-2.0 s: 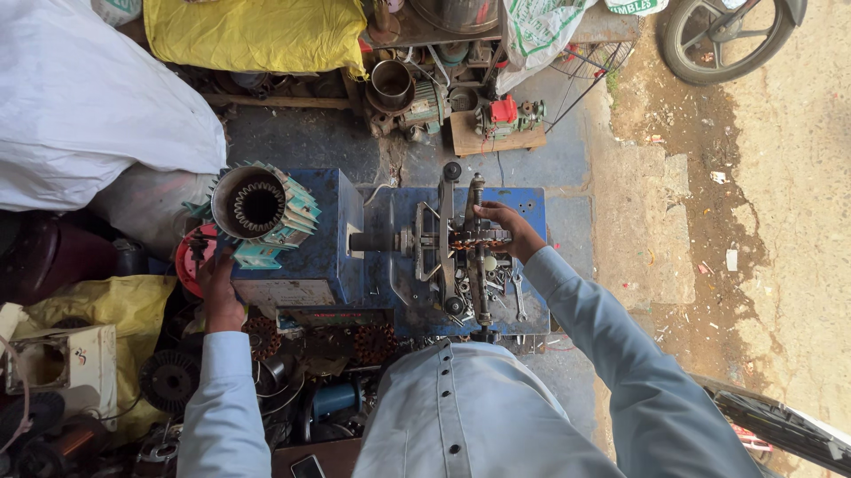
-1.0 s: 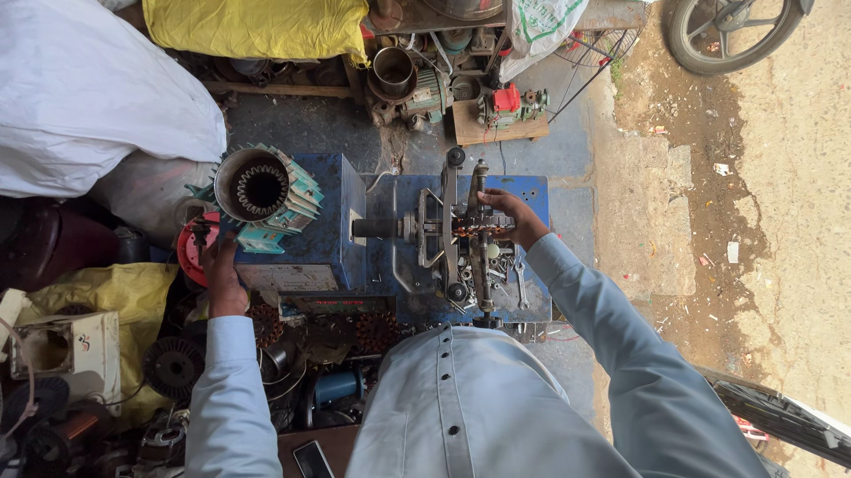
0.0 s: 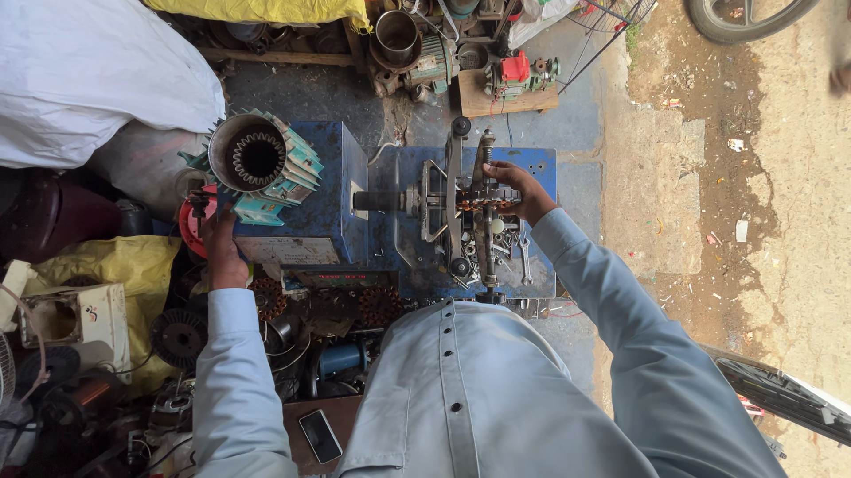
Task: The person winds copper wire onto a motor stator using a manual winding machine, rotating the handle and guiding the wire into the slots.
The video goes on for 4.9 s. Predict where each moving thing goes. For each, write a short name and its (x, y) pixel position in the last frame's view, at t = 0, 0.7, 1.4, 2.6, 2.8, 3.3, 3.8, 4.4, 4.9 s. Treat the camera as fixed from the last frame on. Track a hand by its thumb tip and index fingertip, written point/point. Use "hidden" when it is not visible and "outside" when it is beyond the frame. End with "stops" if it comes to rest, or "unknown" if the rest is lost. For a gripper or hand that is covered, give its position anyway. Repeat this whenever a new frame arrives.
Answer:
copper-wound stator: (489, 204) (488, 205) (493, 189) (508, 199) (498, 197) (505, 198) stops
left hand: (229, 212)/(227, 203) (229, 215)/(228, 204) (233, 194)/(234, 211) (320, 202)/(293, 202) (306, 226)/(261, 237) (581, 188)/(575, 156) (485, 221)/(477, 209) (510, 213)/(501, 216) (503, 218)/(496, 226)
right hand: (488, 168)/(489, 164) (488, 170)/(488, 167) (499, 155)/(494, 151) (487, 217)/(508, 197) (481, 212)/(511, 186) (497, 204)/(511, 189) (507, 198)/(526, 181) (519, 199)/(528, 179) (519, 199)/(515, 183)

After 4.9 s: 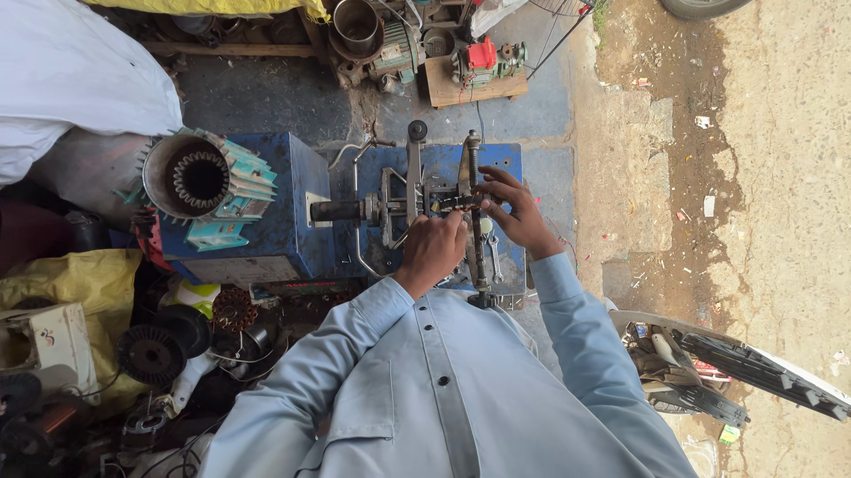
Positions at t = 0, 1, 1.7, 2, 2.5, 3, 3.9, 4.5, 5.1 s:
copper-wound stator: (471, 200) (475, 202) (476, 199) (476, 194) (488, 191) (455, 197) (450, 201) (467, 204) (468, 206)
left hand: (466, 224)/(459, 231) (459, 186)/(451, 181) (459, 156)/(452, 148) (455, 138)/(451, 143) (451, 131)/(452, 133) (449, 133)/(450, 135) (457, 137)/(456, 136) (95, 284)/(80, 276) (174, 279)/(166, 282)
right hand: (479, 204)/(476, 187) (461, 233)/(464, 212) (522, 203)/(524, 183) (519, 185)/(505, 184) (493, 194)/(498, 193) (470, 195)/(460, 183) (456, 198)/(450, 193) (493, 140)/(476, 160) (470, 154)/(466, 163)

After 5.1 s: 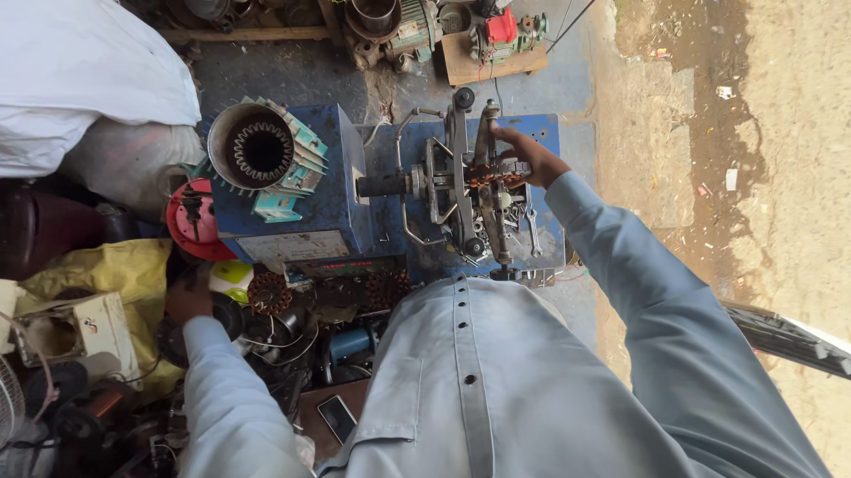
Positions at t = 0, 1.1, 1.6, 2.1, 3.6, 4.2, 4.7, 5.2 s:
left hand: (205, 262)/(197, 265) (394, 257)/(386, 258) (187, 220)/(197, 201) (204, 199)/(197, 189) stops
right hand: (499, 123)/(492, 135) (476, 138)/(478, 141) stops

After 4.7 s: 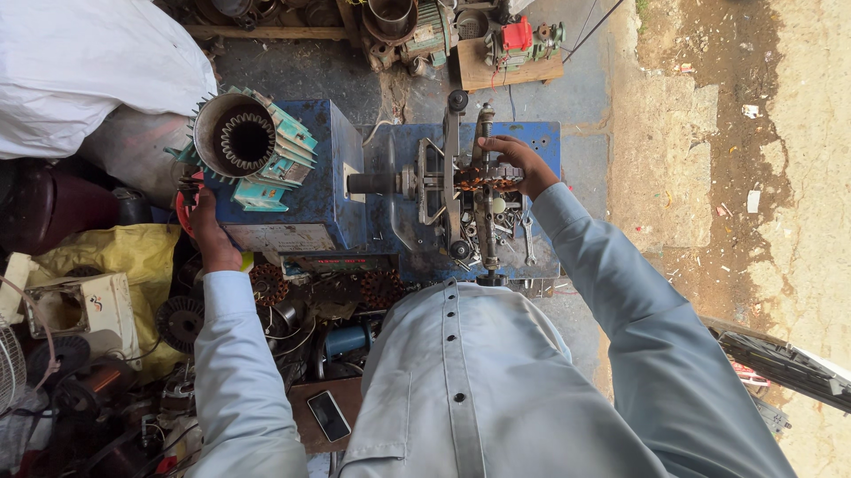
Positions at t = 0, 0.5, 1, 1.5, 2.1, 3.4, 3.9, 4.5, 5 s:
left hand: (205, 193)/(204, 184) (204, 194)/(199, 181) (205, 193)/(209, 184) (204, 191)/(209, 183) (205, 191)/(202, 179) (208, 191)/(202, 179) (210, 197)/(205, 180) (208, 209)/(220, 200) (203, 193)/(204, 176)

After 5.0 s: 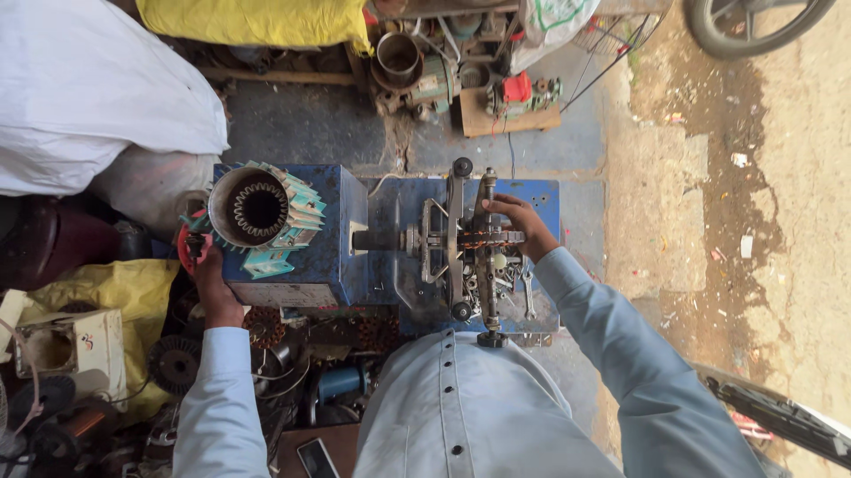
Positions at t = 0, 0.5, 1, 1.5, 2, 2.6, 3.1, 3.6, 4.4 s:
right hand: (489, 204)/(488, 196) (484, 202)/(478, 202) (484, 202)/(482, 203) (478, 201)/(497, 190) (473, 195)/(506, 164) (469, 190)/(510, 144) (483, 186)/(495, 175) (485, 189)/(480, 190) (491, 188)/(483, 192)

